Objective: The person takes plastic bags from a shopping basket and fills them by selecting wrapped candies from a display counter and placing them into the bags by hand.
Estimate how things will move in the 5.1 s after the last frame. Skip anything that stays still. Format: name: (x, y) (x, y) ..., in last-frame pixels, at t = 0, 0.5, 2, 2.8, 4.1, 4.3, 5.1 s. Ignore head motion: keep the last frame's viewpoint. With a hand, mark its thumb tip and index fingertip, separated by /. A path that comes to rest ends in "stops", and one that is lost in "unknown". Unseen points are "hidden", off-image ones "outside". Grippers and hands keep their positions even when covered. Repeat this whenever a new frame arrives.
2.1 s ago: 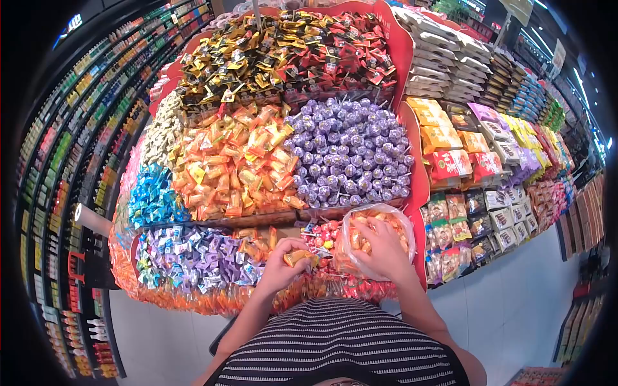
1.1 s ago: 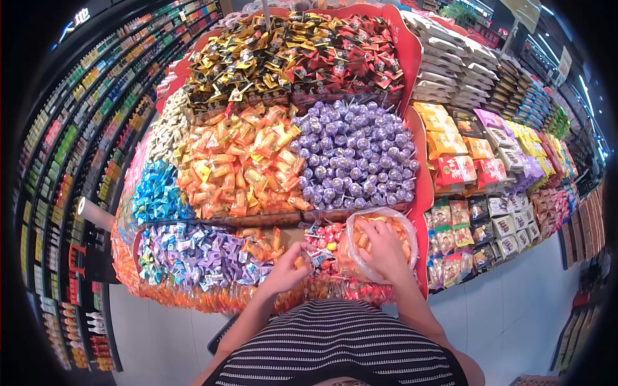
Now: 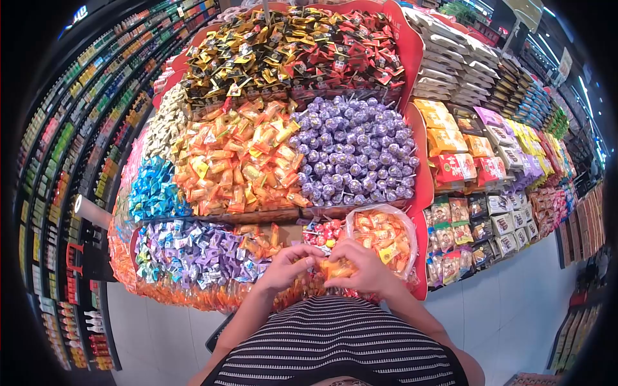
handful of orange wrapped candies: (337, 269) (321, 278) (330, 279) (309, 256) (283, 247) (281, 248) hidden
handful of orange wrapped candies: hidden hidden hidden hidden hidden (387, 239) (316, 261)
left hand: (313, 259)/(319, 252) (325, 286)/(329, 274) (334, 285)/(331, 287) (311, 257)/(311, 276) (294, 248)/(289, 240) (295, 247)/(292, 240) (320, 274)/(327, 246)
right hand: (327, 284)/(334, 258) (315, 298)/(324, 271) (318, 299)/(321, 267) (345, 260)/(352, 237) (371, 245)/(371, 237) (383, 237)/(383, 228) (327, 264)/(323, 255)

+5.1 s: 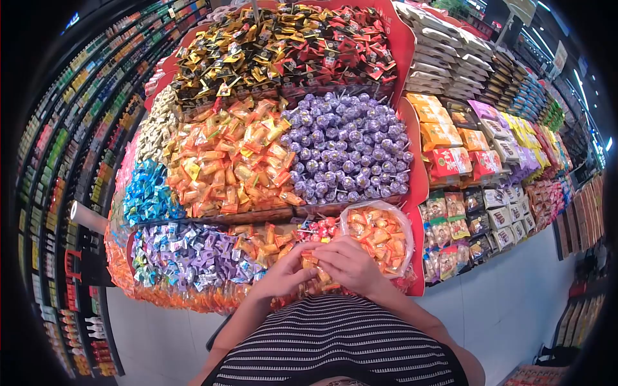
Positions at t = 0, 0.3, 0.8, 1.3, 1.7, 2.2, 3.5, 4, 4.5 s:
handful of orange wrapped candies: (311, 261) (308, 256) (289, 247) (279, 238) hidden hidden hidden hidden hidden
yellow wrapped candy: hidden hidden hidden (341, 280) (337, 275) (333, 273) (283, 228) (281, 234) hidden
left hand: (315, 274)/(321, 245) (313, 268)/(316, 245) (295, 254)/(292, 236) (280, 253)/(278, 234) (305, 265)/(303, 241) (331, 283)/(335, 264) (286, 243)/(283, 227) (271, 243)/(269, 227) (292, 248)/(293, 236)
right hand: (321, 264)/(317, 255) (319, 260)/(316, 250) (339, 246)/(339, 243) (334, 251)/(331, 255) (345, 238)/(339, 249) (340, 245)/(338, 251) (378, 244)/(377, 230) (376, 248)/(375, 233) (379, 238)/(379, 226)

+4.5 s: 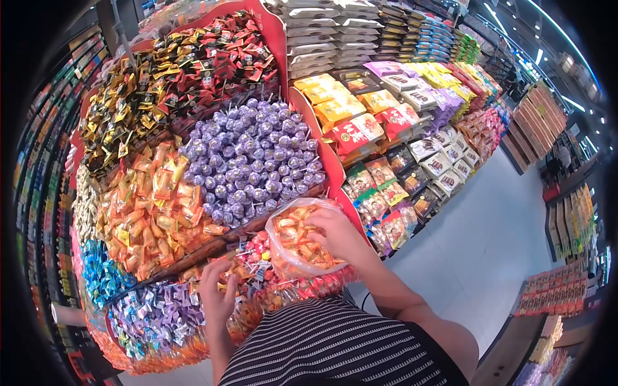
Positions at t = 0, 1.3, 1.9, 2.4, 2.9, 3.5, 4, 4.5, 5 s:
handful of orange wrapped candies: (311, 228) (267, 281) (193, 285) hidden hidden hidden hidden hidden hidden
handful of orange wrapped candies: hidden hidden hidden hidden (296, 226) (300, 221) (259, 286) (244, 281) (233, 270)
left hand: (233, 276)/(228, 266) (269, 300)/(262, 274) (201, 284)/(192, 268) (221, 280)/(214, 272) (240, 299)/(233, 281) (252, 290)/(245, 268) (257, 282)/(265, 272) (256, 284)/(249, 273) (241, 272)/(229, 257)
right hand: (310, 236)/(306, 224) (266, 281)/(268, 268) (309, 235)/(305, 215) (296, 231)/(289, 208) (297, 225)/(290, 216) (304, 228)/(302, 218) (270, 288)/(255, 276) (285, 249)/(280, 237) (295, 243)/(290, 223)

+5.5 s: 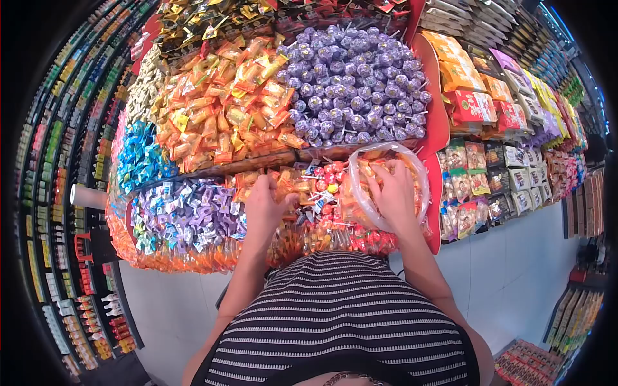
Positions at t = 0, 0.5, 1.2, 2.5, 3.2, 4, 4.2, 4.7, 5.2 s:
handful of orange wrapped candies: hidden (380, 180) (363, 197) (293, 203) (284, 196) (283, 196) (283, 192) hidden hidden
handful of orange wrapped candies: hidden hidden hidden hidden hidden hidden (387, 183) (395, 181) (325, 205)
left hand: (293, 198)/(274, 188) (303, 203)/(296, 202) (322, 218)/(320, 199) (303, 209)/(299, 194) (297, 201)/(284, 187) (295, 200)/(284, 188) (290, 197)/(282, 178) (298, 206)/(297, 184) (318, 210)/(322, 192)
right hand: (370, 182)/(375, 167) (374, 180)/(378, 171) (376, 200)/(380, 198) (375, 184)/(376, 164) (376, 205)/(375, 177) (378, 198)/(377, 180) (387, 193)/(385, 177) (391, 186)/(392, 170) (329, 217)/(327, 194)

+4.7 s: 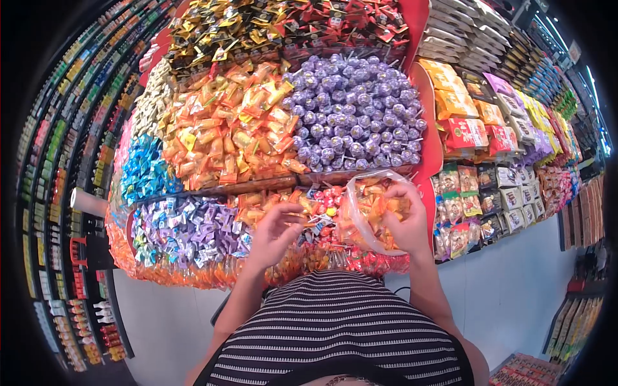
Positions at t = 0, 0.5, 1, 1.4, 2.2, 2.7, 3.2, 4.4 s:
handful of orange wrapped candies: (390, 206) (325, 227) (324, 235) (321, 249) (313, 232) (301, 221) (279, 211) hidden
left hand: (299, 227)/(298, 207) (318, 232)/(322, 215) (321, 242)/(325, 231) (308, 218)/(329, 235) (323, 231)/(327, 223) (316, 227)/(311, 211) (284, 215)/(279, 199) (313, 232)/(312, 223)
right hand: (387, 210)/(388, 196) (329, 239)/(327, 217) (324, 242)/(327, 222) (318, 261)/(318, 244) (329, 244)/(326, 230) (327, 239)/(330, 226) (376, 231)/(379, 199) (370, 216)/(371, 195)

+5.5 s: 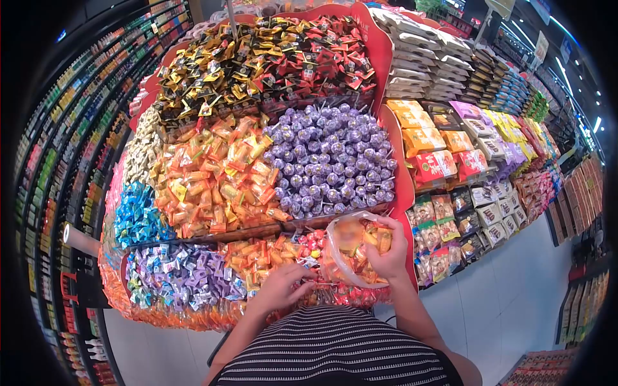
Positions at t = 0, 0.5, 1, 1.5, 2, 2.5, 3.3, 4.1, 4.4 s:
handful of orange wrapped candies: (378, 238) (327, 278) (317, 268) (310, 272) (285, 258) (269, 263) (257, 254) hidden hidden
handful of orange wrapped candies: hidden hidden hidden hidden hidden hidden (350, 256) (370, 235) (355, 234)
left hand: (311, 285)/(312, 277) (313, 272)/(326, 263) (312, 267)/(316, 258) (297, 259)/(312, 260) (294, 260)/(294, 253) (281, 259)/(279, 258) (270, 251)/(260, 241) (264, 253)/(250, 238) (265, 254)/(255, 241)
right hand: (368, 244)/(377, 220) (321, 287)/(318, 265) (327, 281)/(328, 263) (307, 280)/(313, 265) (346, 245)/(345, 232) (348, 271)/(347, 240) (347, 261)/(346, 248) (366, 237)/(375, 230) (358, 239)/(367, 230)

